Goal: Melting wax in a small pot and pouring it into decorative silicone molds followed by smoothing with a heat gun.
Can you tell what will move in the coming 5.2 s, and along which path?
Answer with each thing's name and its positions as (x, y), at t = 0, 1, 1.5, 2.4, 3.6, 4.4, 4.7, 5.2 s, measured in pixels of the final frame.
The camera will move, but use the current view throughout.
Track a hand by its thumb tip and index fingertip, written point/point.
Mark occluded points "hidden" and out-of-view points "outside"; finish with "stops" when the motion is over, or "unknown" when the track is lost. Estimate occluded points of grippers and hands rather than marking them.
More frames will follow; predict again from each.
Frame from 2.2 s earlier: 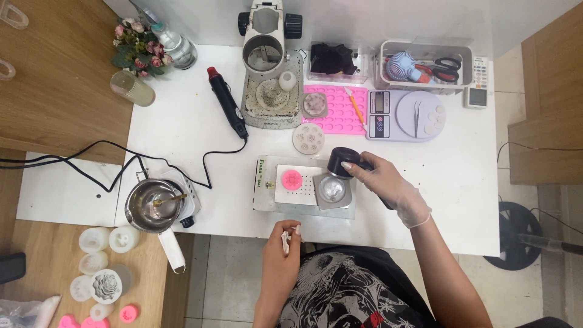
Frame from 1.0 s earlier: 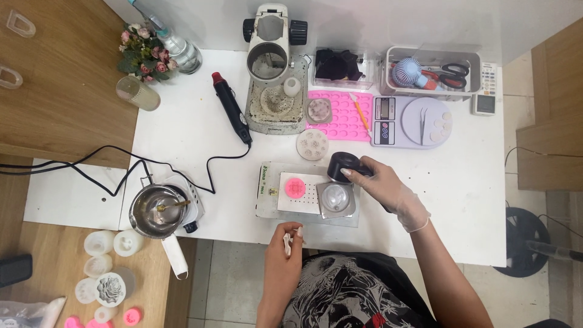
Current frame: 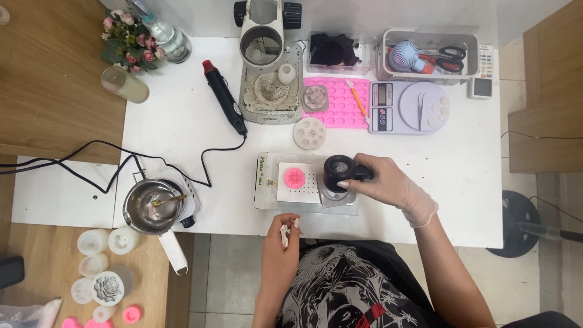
black handheld fan: (343, 172) (354, 171) (360, 176) (375, 183) (363, 184) (351, 181) (359, 180) (368, 181)
crumpled white tissue: (285, 234) (282, 232) (298, 205) hidden hidden (329, 244) (329, 237) (329, 230)
left hand: (297, 224)/(298, 220) (294, 223)/(296, 218) (313, 210)/(302, 186) (335, 208)/(321, 162) (331, 214)/(309, 166) (361, 258)/(355, 254) unknown
right hand: (343, 185)/(354, 176) (352, 179)/(357, 173) (352, 181)/(354, 185) (377, 176)/(369, 187) (361, 181)/(356, 192) (348, 186)/(353, 189) (359, 186)/(357, 187) (369, 182)/(367, 188)

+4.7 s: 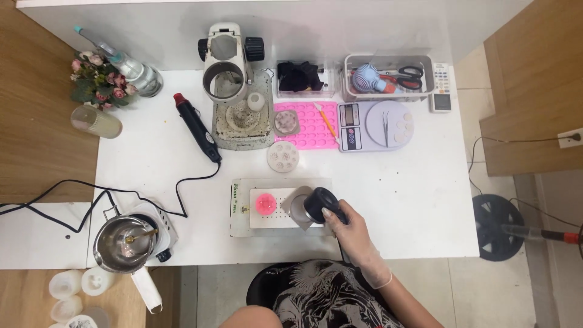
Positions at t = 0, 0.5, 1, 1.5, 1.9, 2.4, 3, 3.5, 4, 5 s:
black handheld fan: (325, 207) (335, 206) (332, 200) (337, 191) (341, 201) (326, 209) (337, 206) (342, 206) (334, 212) (336, 211)
crumpled white tissue: (291, 273) (296, 263) (299, 255) (284, 248) (283, 258) (291, 254) (293, 247) (292, 246) stops
right hand: (324, 213)/(325, 213) (335, 208)/(335, 213) (331, 201)/(332, 209) (333, 193)/(332, 199) (339, 201)/(333, 205) (322, 211)/(323, 210) (331, 206)/(331, 208) (340, 203)/(334, 211) (337, 206)/(330, 221) (338, 206)/(332, 219)

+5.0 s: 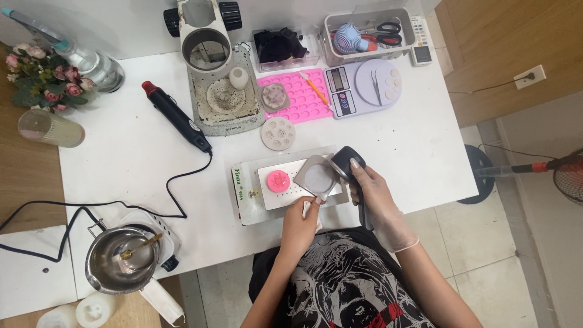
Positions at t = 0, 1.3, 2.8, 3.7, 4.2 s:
black handheld fan: (352, 169) (351, 167) (346, 173) (344, 169) (341, 173)
right hand: (354, 162)/(348, 178) (347, 169)/(349, 180) (349, 163)/(343, 182) (338, 170)/(342, 176) (331, 189)/(348, 179)

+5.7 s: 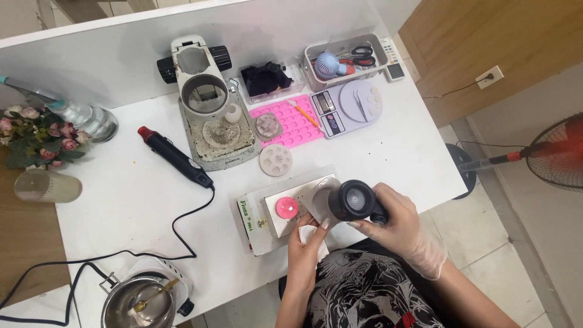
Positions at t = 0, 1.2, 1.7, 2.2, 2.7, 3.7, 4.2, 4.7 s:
black handheld fan: (357, 202) (418, 174) (394, 179) (338, 180) (317, 183) stops
translucent square silicone mold: (321, 200) (215, 122) (192, 129) stops
crumpled white tissue: (314, 241) (197, 141) (187, 140) (240, 263) (259, 290) (270, 304) stops
left hand: (324, 224)/(316, 212) (204, 132)/(207, 135) (198, 134)/(180, 121) (244, 242)/(242, 237) (258, 267)/(255, 259) (268, 281)/(265, 272) stops
right hand: (350, 223)/(361, 200) (423, 173)/(416, 170) (395, 184)/(391, 181) (339, 202)/(338, 175) (320, 205)/(323, 178) (321, 202)/(327, 177) (322, 201)/(327, 177) (322, 206)/(327, 179)

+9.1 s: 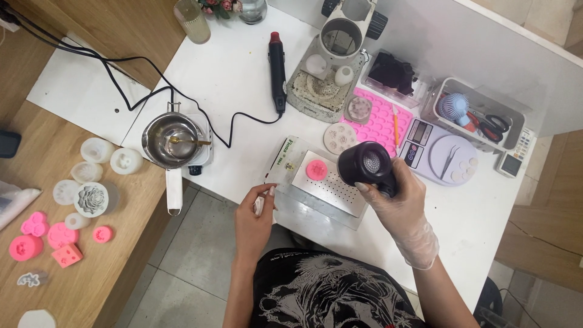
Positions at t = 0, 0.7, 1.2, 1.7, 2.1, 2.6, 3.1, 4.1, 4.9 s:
black handheld fan: (368, 167) (366, 165) (368, 167) (366, 168) (362, 171) (354, 174) (357, 171) (359, 173) (362, 169)
crumpled white tissue: (260, 206) (260, 205) (260, 204) (261, 205) (262, 208) (266, 208) (269, 200) (278, 197) (277, 195)
left hand: (273, 193)/(277, 186) (272, 190)/(277, 185) (272, 192)/(276, 185) (274, 193)/(279, 186) (273, 196)/(278, 189) (279, 195)/(283, 190) (283, 188)/(287, 183) (289, 186)/(294, 180) (289, 185)/(294, 179)
right hand: (356, 183)/(376, 169) (356, 182)/(376, 171) (356, 183)/(376, 170) (356, 186)/(374, 169) (352, 188)/(371, 177) (343, 191)/(363, 182) (348, 186)/(365, 178) (349, 189)/(365, 177) (351, 184)/(370, 173)

